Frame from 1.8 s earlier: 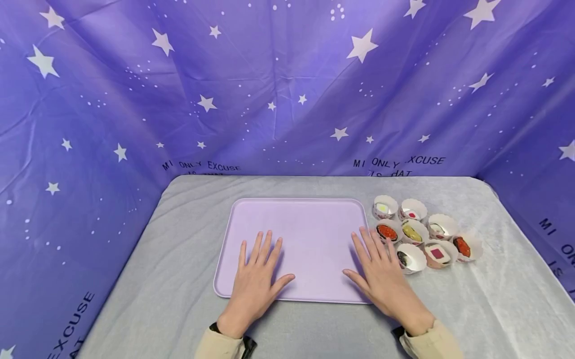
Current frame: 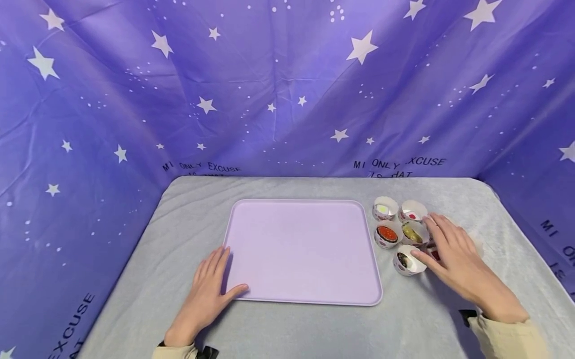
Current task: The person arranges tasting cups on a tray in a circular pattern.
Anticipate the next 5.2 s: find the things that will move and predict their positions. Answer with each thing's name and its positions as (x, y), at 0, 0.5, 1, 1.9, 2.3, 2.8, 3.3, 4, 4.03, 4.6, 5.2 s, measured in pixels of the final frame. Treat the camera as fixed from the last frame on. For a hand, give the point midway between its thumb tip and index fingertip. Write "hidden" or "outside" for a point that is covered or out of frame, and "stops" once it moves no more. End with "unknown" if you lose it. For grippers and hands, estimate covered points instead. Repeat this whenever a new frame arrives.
paper cup with orange roe and green sushi: (467, 249) (467, 249) (467, 249) (467, 249) (467, 249) (468, 248) (472, 248) (473, 233) (474, 233) (450, 221) (422, 214)
right hand: (425, 235) (448, 231) (470, 232) (473, 244) (470, 249) (469, 252) (475, 250) (480, 234) (479, 233) (454, 222) (428, 213)

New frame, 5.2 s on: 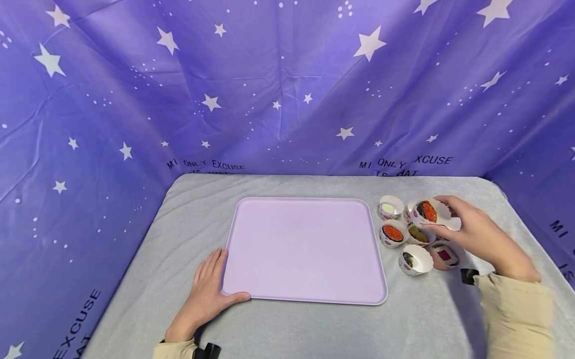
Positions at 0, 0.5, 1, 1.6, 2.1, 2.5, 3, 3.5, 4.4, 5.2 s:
paper cup with orange roe and green sushi: (430, 214) (407, 212) (381, 211) (355, 209) (340, 209) (331, 209) (325, 208) stops
right hand: (435, 213) (409, 210) (382, 211) (356, 209) (343, 209) (334, 209) (327, 209) (328, 206) (333, 203) (357, 207)

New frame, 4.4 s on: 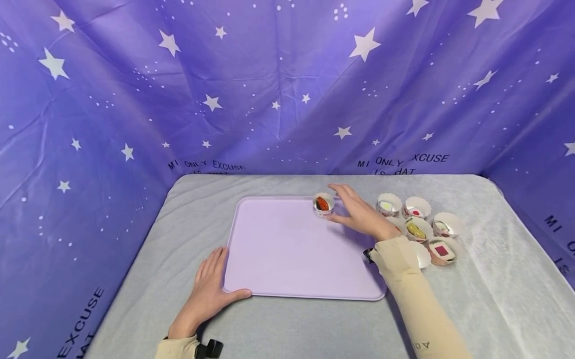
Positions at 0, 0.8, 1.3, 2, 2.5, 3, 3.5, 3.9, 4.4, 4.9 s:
right hand: (332, 201) (355, 205) (375, 207) (406, 217) (430, 220) (447, 236) (455, 243) (454, 247) (448, 251) (442, 251)

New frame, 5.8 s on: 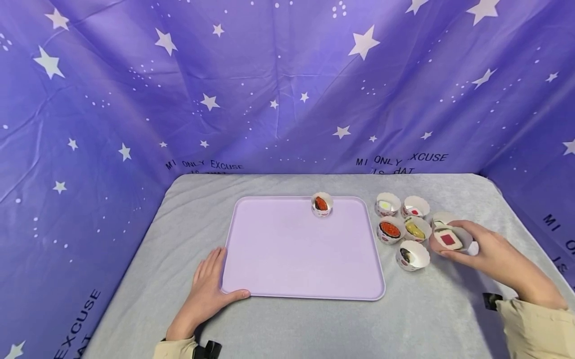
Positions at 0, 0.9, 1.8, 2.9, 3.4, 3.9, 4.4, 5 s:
paper cup with square red-centered sushi: (450, 239) (418, 225) (375, 221) (347, 221) (341, 222) stops
right hand: (451, 241) (417, 226) (373, 221) (347, 221) (341, 223) (340, 222) (339, 218) (359, 225)

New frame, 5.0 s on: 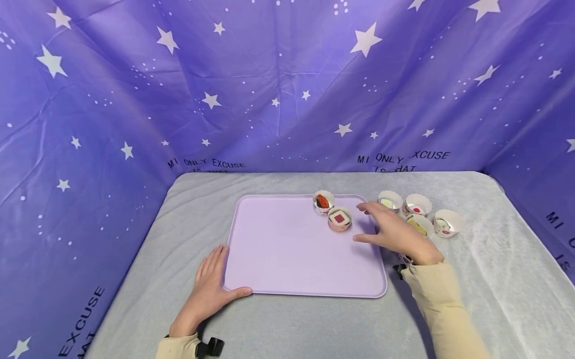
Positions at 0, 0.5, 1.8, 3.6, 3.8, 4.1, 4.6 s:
paper cup with dark sushi: (416, 253) (416, 253) (416, 253) (407, 251) (399, 248) (389, 244) (364, 237)
right hand: (361, 223) (384, 226) (426, 252) (408, 250) (401, 246) (389, 242) (365, 238)

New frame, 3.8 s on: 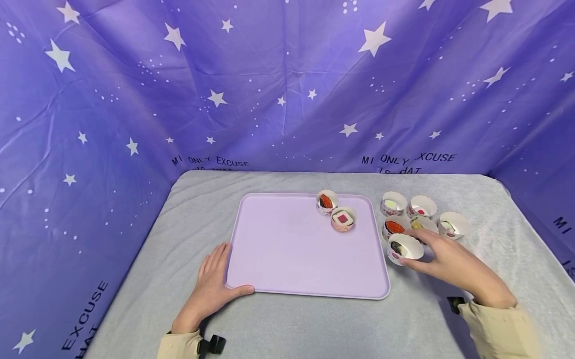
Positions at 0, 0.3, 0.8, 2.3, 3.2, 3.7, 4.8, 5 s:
paper cup with dark sushi: (405, 250) (394, 246) (368, 239) (347, 241) stops
right hand: (406, 248) (393, 244) (369, 239) (348, 241) (352, 235) (369, 235) (420, 225) (427, 225)

